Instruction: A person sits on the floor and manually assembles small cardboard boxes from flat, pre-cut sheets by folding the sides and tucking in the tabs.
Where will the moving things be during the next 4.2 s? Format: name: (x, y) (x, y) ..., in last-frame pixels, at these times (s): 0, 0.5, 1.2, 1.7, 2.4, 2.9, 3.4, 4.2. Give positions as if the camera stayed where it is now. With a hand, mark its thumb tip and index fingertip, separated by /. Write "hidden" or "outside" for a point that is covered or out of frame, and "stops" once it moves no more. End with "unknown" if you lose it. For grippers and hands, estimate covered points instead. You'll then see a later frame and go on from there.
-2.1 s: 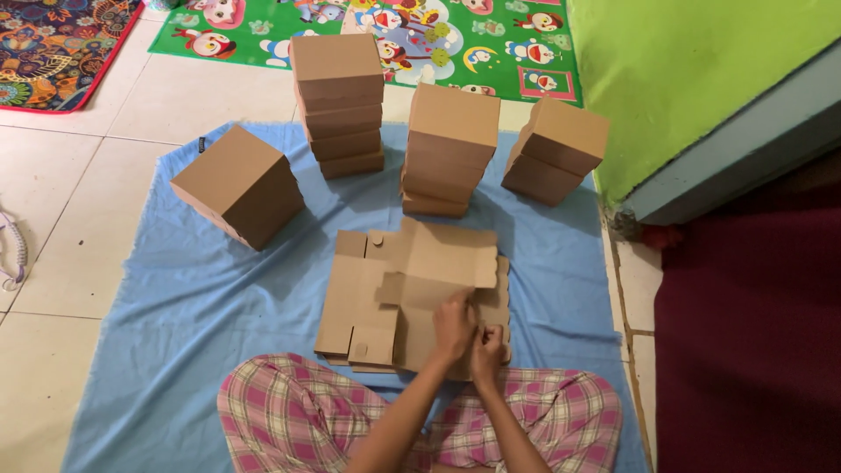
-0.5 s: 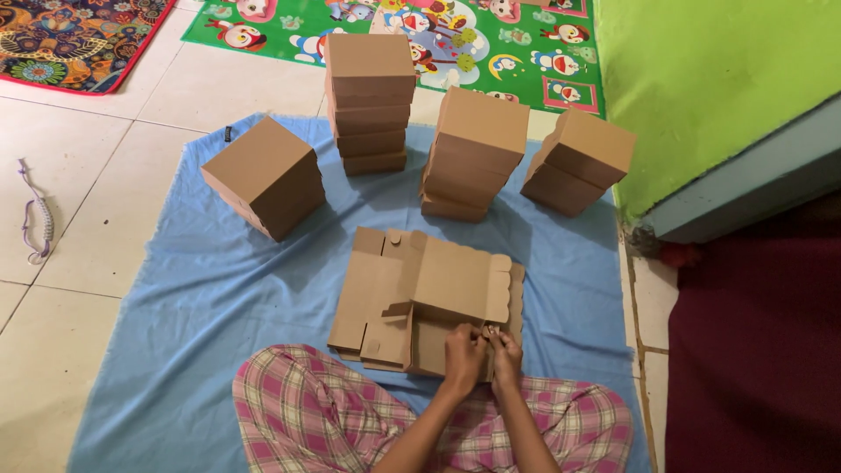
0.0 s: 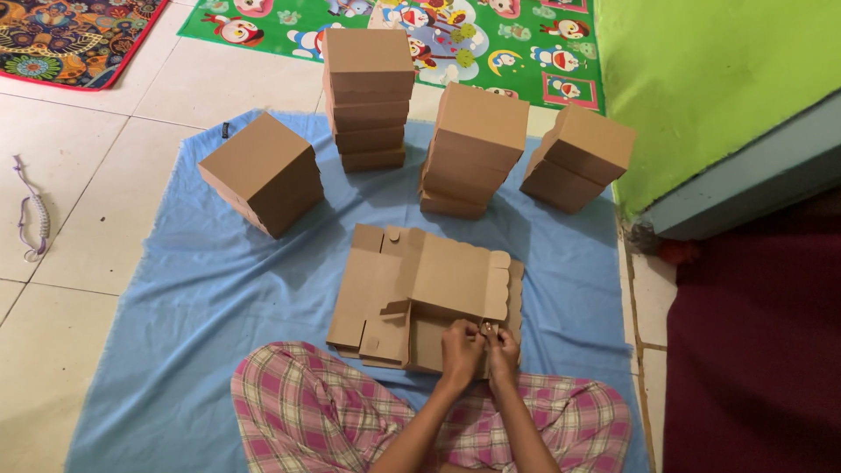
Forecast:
left hand: (479, 338)/(478, 334) (478, 335)/(477, 333) (480, 336)/(478, 322) (478, 336)/(478, 321) (481, 333)/(478, 322) (472, 333)/(477, 324) (478, 328)/(478, 321) (405, 296)/(376, 274)

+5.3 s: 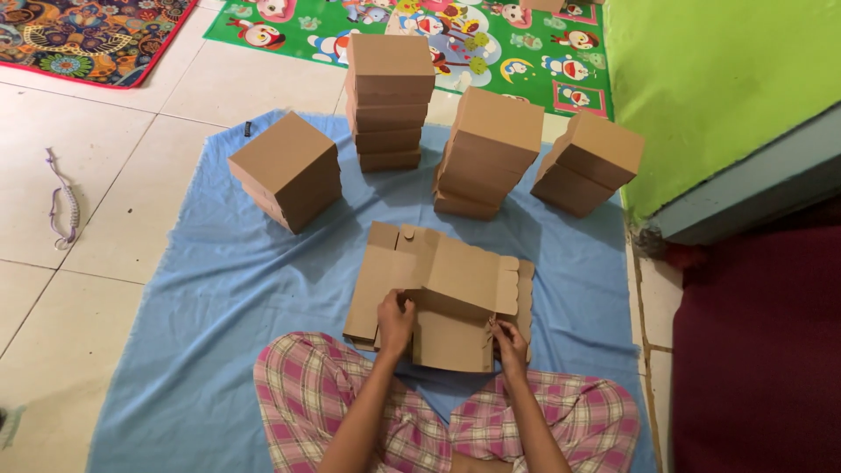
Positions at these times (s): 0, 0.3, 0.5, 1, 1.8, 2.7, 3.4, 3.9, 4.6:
left hand: (409, 301)/(403, 292) (413, 306)/(406, 295) (409, 309)/(399, 308) (408, 308)/(409, 301) (415, 306)/(425, 293) (426, 304)/(429, 294) (415, 315)/(426, 288) (417, 317)/(430, 288) (415, 327)/(434, 287)

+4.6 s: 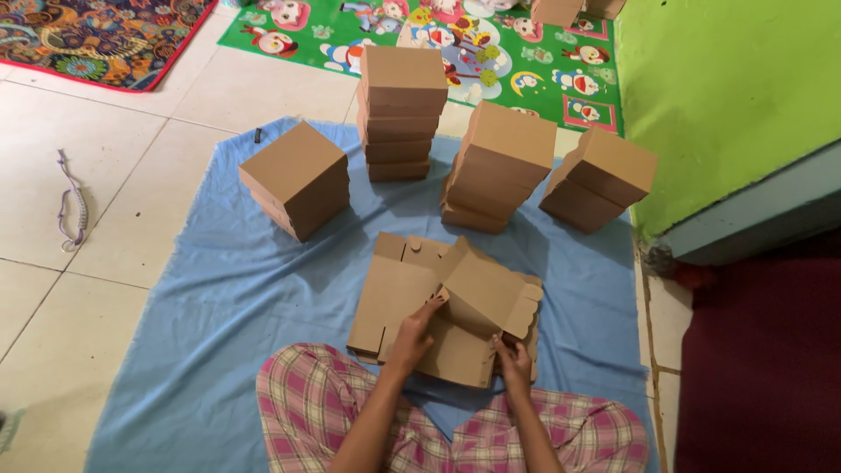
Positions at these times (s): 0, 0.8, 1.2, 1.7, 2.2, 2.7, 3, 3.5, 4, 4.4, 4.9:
left hand: (422, 338)/(442, 298) (440, 338)/(433, 283) (435, 325)/(410, 273) (439, 337)/(427, 277) (429, 331)/(425, 283) (430, 326)/(426, 325) (430, 320)/(425, 326) (427, 314)/(425, 315) stops
right hand: (498, 340)/(502, 336) (448, 330)/(440, 301) (439, 315)/(434, 312) (449, 307)/(451, 301) (452, 319)/(456, 305) (454, 304)/(453, 301) (455, 302)/(449, 296) (445, 313)/(443, 313) (441, 319)/(438, 321) (443, 314)/(439, 308) (440, 312)/(438, 309)

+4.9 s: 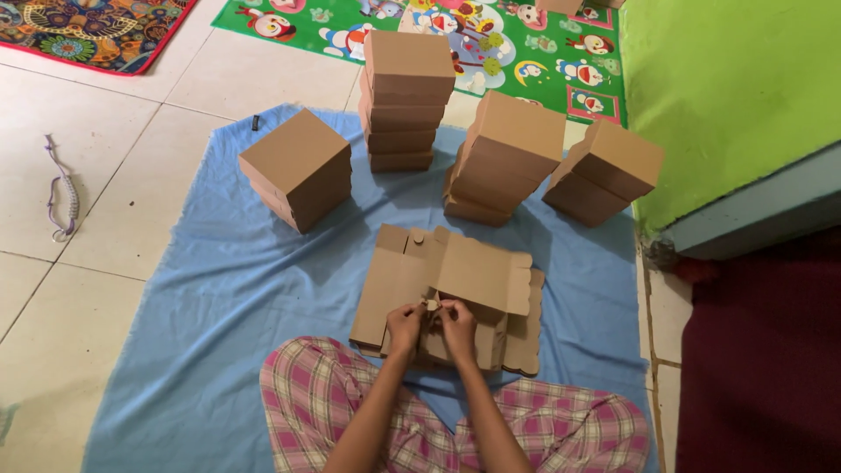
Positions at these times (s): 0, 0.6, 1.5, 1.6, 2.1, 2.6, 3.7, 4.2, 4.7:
partly folded brown cardboard box: (472, 302) (470, 303) (470, 302) (470, 300) (471, 304) (468, 302) (481, 315) (462, 323) (452, 326)
left hand: (422, 307)/(426, 311) (419, 306)/(423, 310) (425, 308)/(425, 307) (426, 309)/(425, 307) (433, 308)/(426, 306) (428, 311)/(426, 304) (430, 315)/(431, 302) (422, 310)/(421, 293) (487, 363)/(483, 338)
right hand: (440, 308)/(438, 305) (439, 309)/(438, 309) (437, 309)/(438, 303) (437, 308)/(438, 303) (439, 315)/(439, 308) (468, 315)/(467, 309) (536, 333)/(535, 319) (512, 333)/(512, 320) (491, 354)/(486, 342)

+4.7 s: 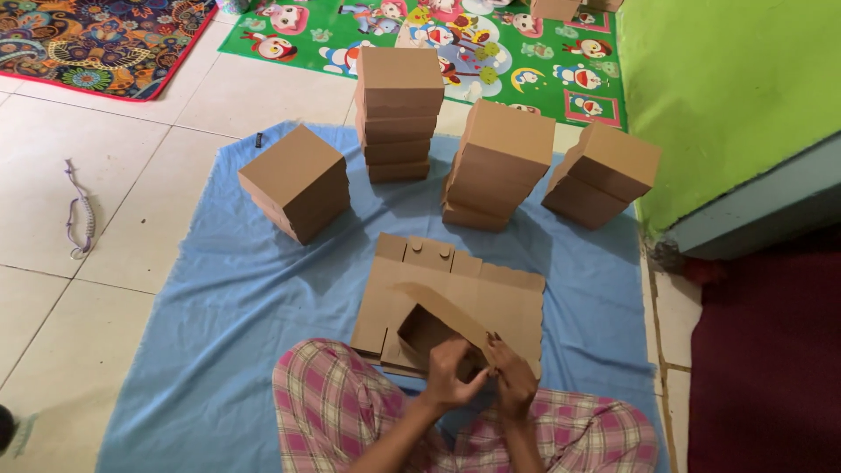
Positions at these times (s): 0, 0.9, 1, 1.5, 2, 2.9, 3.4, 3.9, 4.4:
partly folded brown cardboard box: (452, 335) (449, 329) (450, 329) (449, 329) (451, 327) (450, 323) (451, 322) (447, 318) (446, 316)
left hand: (487, 371)/(482, 346) (482, 359)/(479, 356) (481, 356)/(481, 353) (480, 369)/(493, 353) (476, 366)/(492, 346) (484, 365)/(494, 348) (484, 365)/(494, 347) (484, 361)/(490, 345) (477, 355)/(481, 337)
right hand: (492, 362)/(487, 350) (515, 355)/(515, 350) (512, 357)/(511, 352) (502, 364)/(500, 358) (504, 365)/(499, 360) (505, 367)/(511, 370) (507, 365)/(511, 368) (507, 362)/(510, 363) (512, 356)/(512, 355)

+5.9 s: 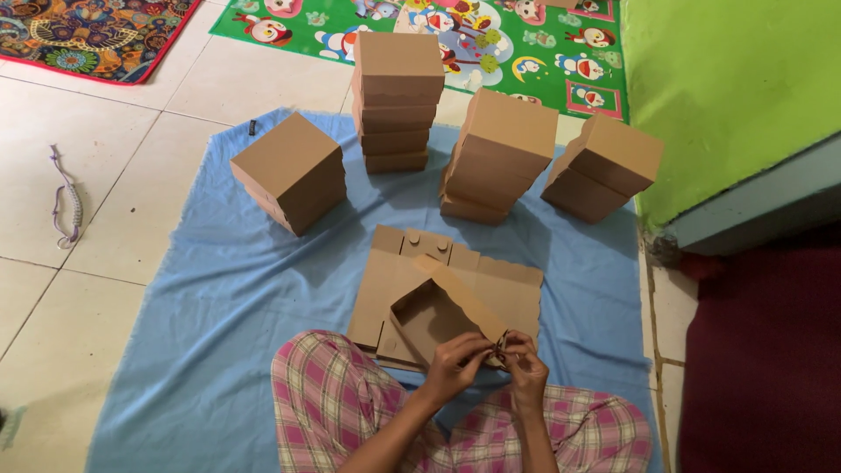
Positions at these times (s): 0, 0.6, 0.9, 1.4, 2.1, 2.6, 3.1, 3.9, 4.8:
partly folded brown cardboard box: (445, 317) (449, 320) (456, 311) (444, 325) (469, 332) (476, 325) stops
left hand: (485, 355)/(491, 346) (488, 366)/(496, 351) (488, 367)/(499, 354) (477, 353)/(484, 342) (426, 307)/(418, 294) (440, 318)/(437, 314) (438, 319)/(440, 309) (452, 322)/(455, 315) (450, 320)/(452, 315)
right hand: (501, 356)/(505, 358) (499, 356)/(504, 359) (498, 356)/(502, 356) (494, 357)/(508, 341) (519, 329)/(535, 313) (447, 317)/(453, 312) (473, 319)/(476, 326) (472, 327)/(474, 325) (471, 329)/(471, 322)

